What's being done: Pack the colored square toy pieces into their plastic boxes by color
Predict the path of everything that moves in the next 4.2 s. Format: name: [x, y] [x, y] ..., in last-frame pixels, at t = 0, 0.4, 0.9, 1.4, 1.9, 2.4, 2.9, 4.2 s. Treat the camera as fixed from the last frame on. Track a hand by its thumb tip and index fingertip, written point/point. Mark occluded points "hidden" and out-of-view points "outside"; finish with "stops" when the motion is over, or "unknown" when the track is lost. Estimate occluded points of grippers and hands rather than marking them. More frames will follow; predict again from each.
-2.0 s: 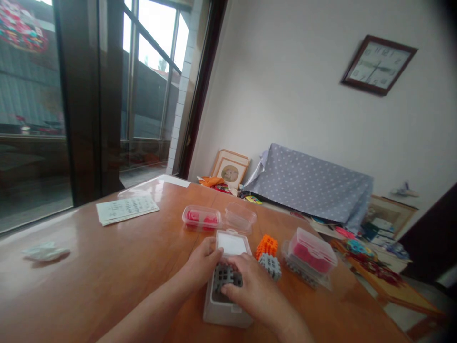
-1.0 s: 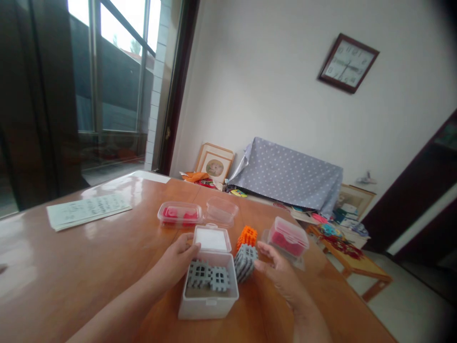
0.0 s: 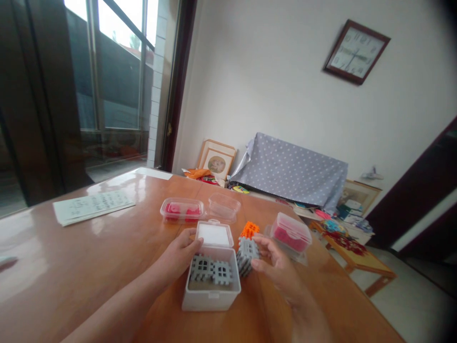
white translucent box with hinged lid: [212, 277] [212, 277] [212, 277] [212, 277] [193, 270] [181, 267] [170, 262] [170, 262]
gray square toy piece: [202, 265] [202, 265] [202, 265] [202, 265] [184, 259] [174, 257] [164, 251] [164, 251]
gray square toy piece: [248, 249] [242, 257] [224, 271] [222, 274] [204, 266] [194, 262] [184, 256] [184, 256]
gray square toy piece: hidden hidden hidden hidden hidden [220, 267] [206, 261] [224, 295]
left hand: [206, 237]/[205, 235] [207, 237]/[204, 234] [207, 237]/[205, 234] [208, 240]/[205, 234] [192, 240]/[191, 225] [175, 236]/[172, 220] [162, 231]/[162, 219] [236, 295]/[243, 292]
right hand: [254, 260]/[253, 241] [242, 272]/[243, 249] [231, 282]/[230, 257] [235, 271]/[230, 267] [264, 243]/[258, 240] [257, 245]/[251, 240] [203, 271]/[203, 254] [237, 310]/[230, 303]

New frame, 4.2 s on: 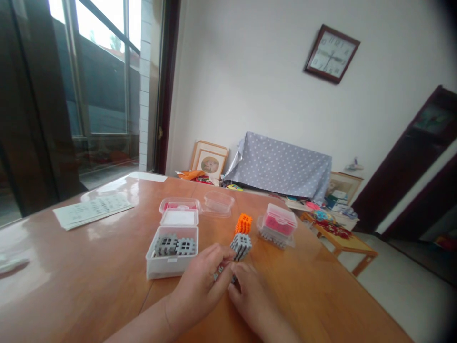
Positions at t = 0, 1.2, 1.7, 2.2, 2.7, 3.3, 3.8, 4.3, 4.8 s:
gray square toy piece: [222, 272] [239, 262] [246, 236] stops
gray square toy piece: [218, 237] [218, 237] [218, 237] [218, 237] [214, 257] [212, 256] [236, 247] [237, 252] [238, 256]
left hand: [232, 267]/[237, 264] [235, 258]/[232, 264] [231, 281]/[231, 287] [233, 296]/[231, 305] [236, 332]/[228, 338] [232, 333]/[231, 339] [233, 276]/[228, 285] [234, 254]/[228, 268] [232, 254]/[230, 270]
right hand: [234, 285]/[228, 280] [246, 275]/[243, 251] [250, 245]/[248, 230] [252, 242]/[252, 228] [217, 266]/[218, 263] [214, 257]/[215, 260] [248, 242]/[238, 252] [248, 251]/[241, 248] [247, 267]/[244, 244]

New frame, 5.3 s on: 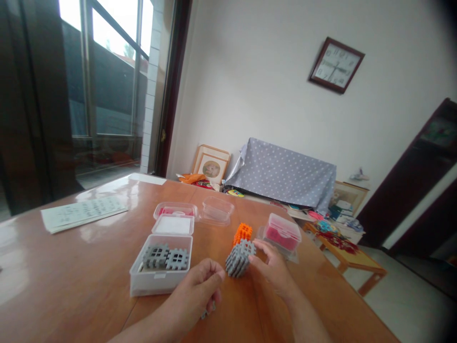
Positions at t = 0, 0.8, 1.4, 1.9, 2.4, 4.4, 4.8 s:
gray square toy piece: [209, 309] [204, 308] [231, 274] [229, 282] [251, 263] [247, 250] [247, 250]
left hand: [227, 269]/[222, 280] [220, 260]/[218, 263] [226, 273]/[219, 280] [227, 273]/[220, 288] [225, 264]/[229, 281] [228, 240]/[242, 241] [229, 241]/[242, 241]
right hand: [252, 256]/[252, 243] [208, 330]/[201, 304] [242, 273]/[233, 276] [241, 285]/[242, 268] [252, 278]/[253, 253] [271, 247]/[245, 239] [271, 246]/[248, 239]

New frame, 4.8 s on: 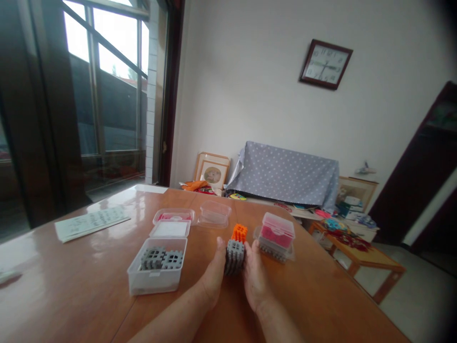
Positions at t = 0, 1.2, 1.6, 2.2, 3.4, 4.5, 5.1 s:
white translucent box with hinged lid: [159, 265] [159, 265] [159, 265] [159, 265] [183, 274] [188, 272] [188, 272]
gray square toy piece: [153, 255] [153, 255] [153, 255] [153, 255] [177, 263] hidden hidden
gray square toy piece: [172, 258] [172, 258] [172, 258] [172, 258] [194, 269] [198, 260] [198, 260]
left hand: [221, 241]/[236, 241] [224, 244]/[237, 241] [224, 244]/[238, 242] [229, 258]/[227, 246] [170, 242]/[172, 245] [198, 274]/[197, 251] [199, 276]/[193, 257]
right hand: [259, 243]/[239, 238] [253, 248]/[235, 243] [253, 248]/[235, 242] [269, 253]/[263, 245] [201, 288]/[196, 291] [213, 274]/[208, 275] [213, 277]/[208, 274]

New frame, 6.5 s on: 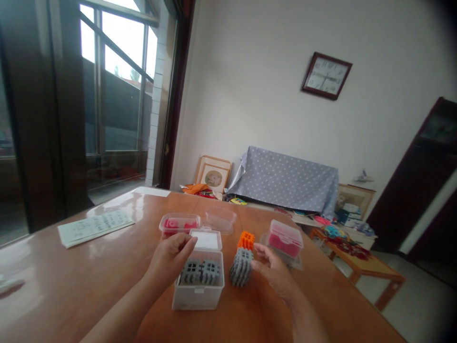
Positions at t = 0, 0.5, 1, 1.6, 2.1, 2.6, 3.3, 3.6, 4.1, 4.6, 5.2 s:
gray square toy piece: [243, 255] [245, 257] [248, 255] [205, 263] [190, 266] [190, 270] [190, 266] [189, 264] [195, 267] stops
left hand: [195, 242]/[189, 254] [195, 243]/[190, 253] [194, 241]/[188, 254] [189, 236]/[183, 252] [187, 237]/[183, 252] [188, 238]/[185, 250] [190, 274]/[194, 266] [193, 271]/[193, 264] [205, 250]/[204, 247] [250, 272]/[252, 254] [248, 270]/[247, 251]
right hand: [254, 262]/[254, 247] [251, 263]/[250, 249] [254, 260]/[253, 248] [211, 273]/[211, 253] [194, 278]/[194, 264] [210, 259]/[212, 247] [259, 247]/[255, 250] [257, 249]/[252, 252] [260, 252]/[256, 248] [273, 244]/[267, 248] [274, 243]/[268, 247]

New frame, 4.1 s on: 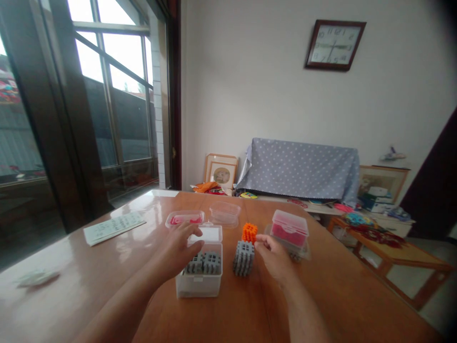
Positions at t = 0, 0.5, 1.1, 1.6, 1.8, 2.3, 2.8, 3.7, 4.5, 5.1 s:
gray square toy piece: hidden hidden hidden hidden hidden [245, 249] [245, 249] [245, 249] [246, 248] [211, 238]
gray square toy piece: [245, 249] [246, 248] [246, 247] [247, 245] [240, 237] [208, 250] [209, 257] [214, 260] stops
left hand: [200, 242]/[200, 239] [247, 261]/[250, 244] [246, 260]/[246, 241] [242, 257]/[244, 241] [236, 249]/[239, 233] [203, 261]/[208, 244] [207, 272]/[207, 251] [224, 244]/[223, 244] [243, 258]/[249, 241] [207, 249]/[213, 239]
right hand: [257, 242]/[255, 238] [270, 233]/[266, 238] [271, 232]/[266, 236] [270, 233]/[266, 236] [269, 233]/[266, 236] [266, 234]/[264, 237] stops

